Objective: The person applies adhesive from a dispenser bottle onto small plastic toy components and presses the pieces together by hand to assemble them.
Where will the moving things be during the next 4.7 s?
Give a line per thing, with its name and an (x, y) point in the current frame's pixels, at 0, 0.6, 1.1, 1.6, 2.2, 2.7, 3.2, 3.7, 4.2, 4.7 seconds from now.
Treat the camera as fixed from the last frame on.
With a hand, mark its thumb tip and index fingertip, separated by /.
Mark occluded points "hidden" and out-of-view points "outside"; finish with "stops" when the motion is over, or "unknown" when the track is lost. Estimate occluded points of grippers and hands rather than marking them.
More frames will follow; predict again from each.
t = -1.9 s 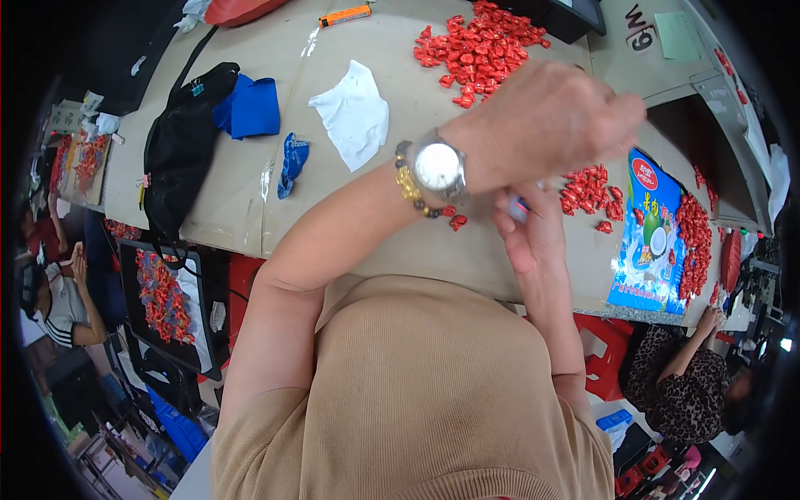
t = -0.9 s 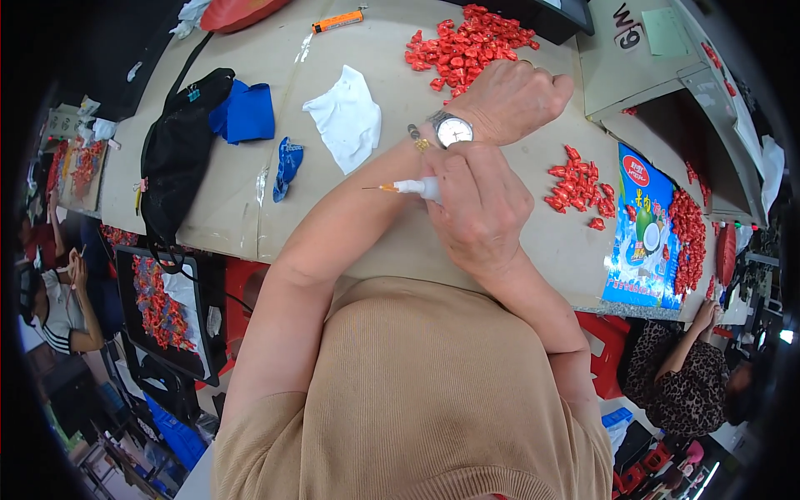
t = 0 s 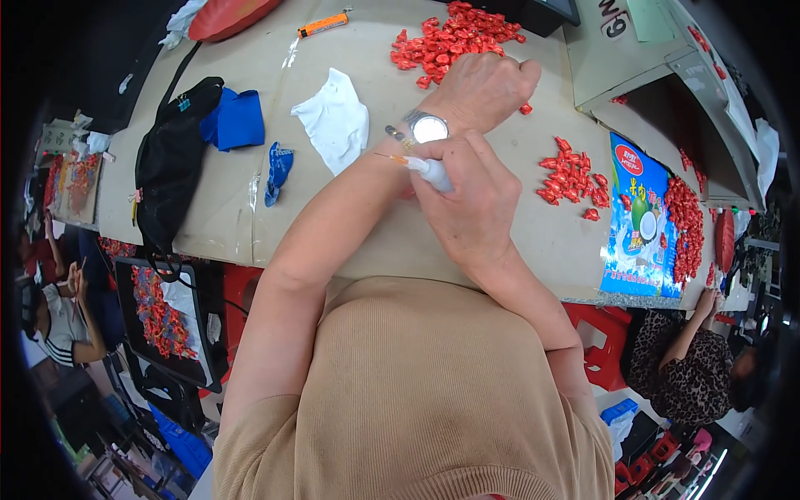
white glue bottle with needle tip: (436, 174) (550, 151) (538, 155) (563, 170) (548, 199) (544, 197) (553, 200) (550, 202) (543, 199) (545, 193)
handful of red plastic toy parts: hidden (432, 113) (428, 170) (432, 187) (437, 200) (437, 201) (434, 196) stops
red plastic toy half with round rim: hidden (446, 83) (442, 133) (447, 146) (460, 163) (460, 165) (459, 158) stops
left hand: (520, 85)/(505, 82) (436, 73)/(467, 79) (424, 120)/(451, 128) (427, 132)/(456, 139) (441, 157)/(466, 156) (442, 157)/(468, 159) (443, 152)/(462, 151) (445, 157)/(458, 146) (444, 154)/(457, 143) (442, 153)/(461, 149)
right hand: (425, 167)/(433, 153) (526, 153)/(545, 122) (524, 158)/(532, 129) (559, 169)/(571, 154) (530, 201)/(554, 188) (521, 199)/(546, 185) (533, 200)/(558, 190) (529, 203)/(553, 192) (523, 200)/(544, 187) (529, 194)/(550, 182)

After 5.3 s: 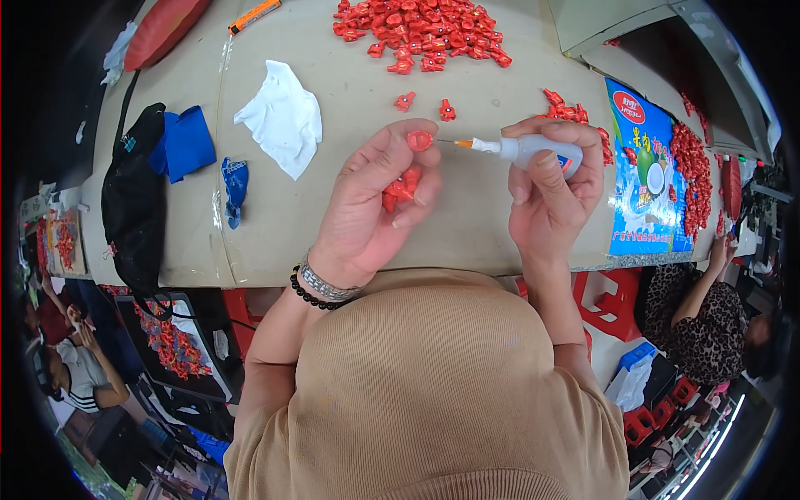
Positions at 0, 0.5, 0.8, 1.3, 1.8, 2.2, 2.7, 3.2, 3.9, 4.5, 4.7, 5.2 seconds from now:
white glue bottle with needle tip: (542, 154) (541, 151) (533, 153) (540, 155) (533, 153) (548, 120) (489, 97) (454, 201) (529, 146) (505, 156) (502, 153) (522, 152)
handful of red plastic toy parts: (401, 189) (403, 191) (407, 193) (405, 191) (401, 188) (355, 171) (335, 186) (285, 173) (392, 190) (405, 192) (408, 197) (413, 200)
red plastic toy half with round rim: (419, 140) (423, 146) (429, 148) (428, 147) (419, 139) (361, 118) (339, 137) (276, 123) (412, 141) (424, 145) (430, 150) (438, 158)
small red plastic toy piece: hidden hidden hidden hidden hidden (423, 205) (423, 205) (419, 206) (467, 132) (447, 149) (452, 152) (461, 155)
left hand: (395, 134)/(429, 126) (399, 137)/(434, 133) (405, 139)/(438, 138) (405, 139)/(437, 135) (398, 137)/(428, 125) (340, 121)/(371, 104) (316, 143)/(346, 124) (258, 128)/(283, 110) (385, 136)/(417, 132) (400, 141)/(432, 139) (406, 144)/(435, 147) (420, 149)/(430, 165)
right hand: (543, 152)/(554, 135) (539, 145)/(550, 131) (527, 151)/(542, 132) (533, 152)/(547, 132) (531, 147)/(543, 132) (536, 118)/(552, 95) (464, 105)/(468, 95) (439, 211)/(437, 191) (470, 141)/(474, 115) (451, 161)/(453, 137) (451, 158)/(453, 137) (466, 151)/(471, 142)

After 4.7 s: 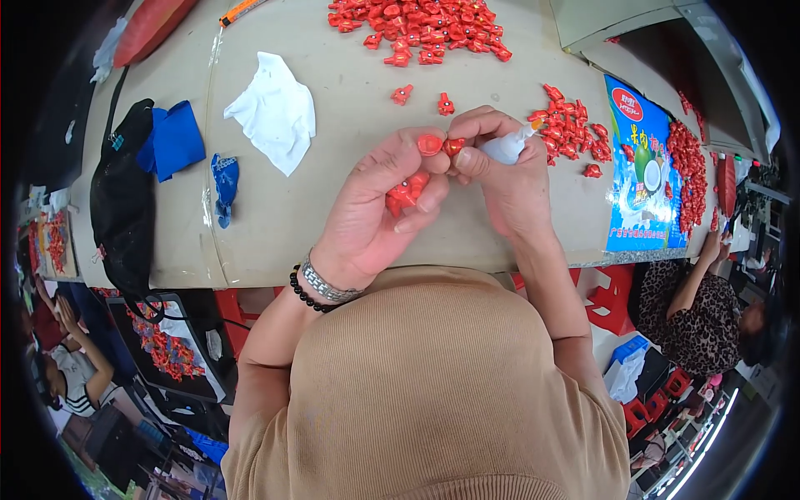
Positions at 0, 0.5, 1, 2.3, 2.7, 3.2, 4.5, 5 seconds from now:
white glue bottle with needle tip: (502, 147) (523, 147) (513, 148) (500, 145) (501, 148) (520, 155) hidden (513, 191)
handful of red plastic toy parts: (406, 192) (411, 196) (414, 200) (407, 200) (410, 200) (419, 196) (395, 181) (395, 177)
red plastic toy half with round rim: (429, 144) (438, 155) (443, 162) (446, 165) (451, 163) (466, 155) stops
small red plastic toy piece: (455, 146) (465, 150) (458, 156) (458, 159) (461, 157) (478, 149) (471, 166) (474, 163)
left hand: (404, 138)/(434, 141) (418, 143)/(428, 160) (423, 148)/(424, 171) (419, 149)/(417, 169) (427, 152)/(422, 169) (438, 142)/(443, 153) (444, 165)/(442, 154) (446, 164)/(442, 151)
right hand: (450, 152)/(452, 131) (466, 146)/(471, 136) (461, 151)/(466, 145) (451, 145)/(460, 152) (449, 151)/(458, 153) (458, 151)/(468, 141) unknown

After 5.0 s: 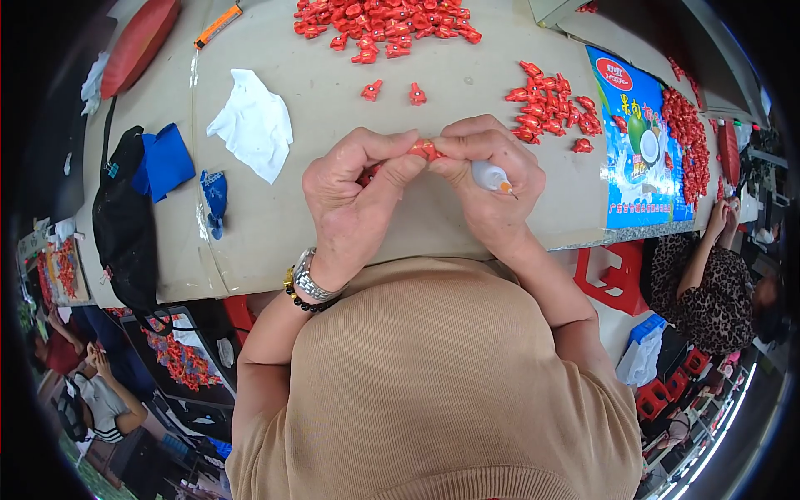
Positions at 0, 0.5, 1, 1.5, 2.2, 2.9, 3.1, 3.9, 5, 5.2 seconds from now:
white glue bottle with needle tip: (489, 175) (532, 98) (549, 99) (512, 118) (500, 138) (492, 138) (496, 138) (496, 140) stops
handful of red plastic toy parts: (368, 175) (353, 162) (370, 175) (371, 180) (370, 182) (372, 183) (366, 182) (361, 183) hidden hidden
red plastic toy half with round rim: (419, 150) (478, 89) stops
small red plastic toy piece: (431, 151) (489, 84) (493, 98) stops
red plastic toy half with round rim: hidden (368, 145) (382, 145) (388, 141) (384, 129) (386, 132) (382, 130) (379, 127) (370, 128) (368, 127)
left hand: (417, 155)/(412, 143) (340, 109)/(383, 102) (365, 134)/(396, 124) (366, 131)/(391, 118) (344, 124)/(386, 130) (347, 124)/(391, 134) (347, 124)/(385, 131) (352, 127)/(378, 124) (361, 137)/(362, 114) (361, 137)/(359, 114)
right hand: (424, 161)/(442, 145) (502, 89)/(510, 86) (515, 100)/(523, 75) (494, 130)/(502, 89) (482, 153)/(503, 130) (471, 148)/(489, 131) (475, 150)/(492, 131) (476, 151)/(495, 131) (470, 159)/(492, 138) (469, 158)/(488, 137)

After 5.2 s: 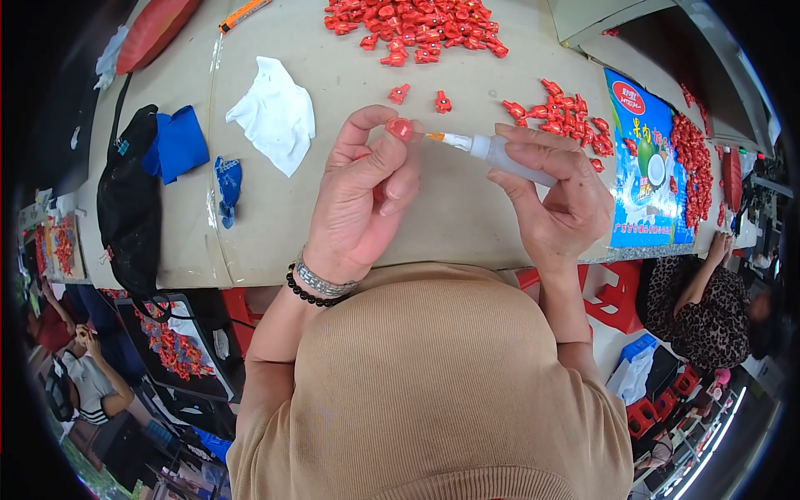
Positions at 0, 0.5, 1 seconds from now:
left hand: (391, 138)/(391, 115) (389, 135)/(391, 115) (376, 126)/(407, 119)

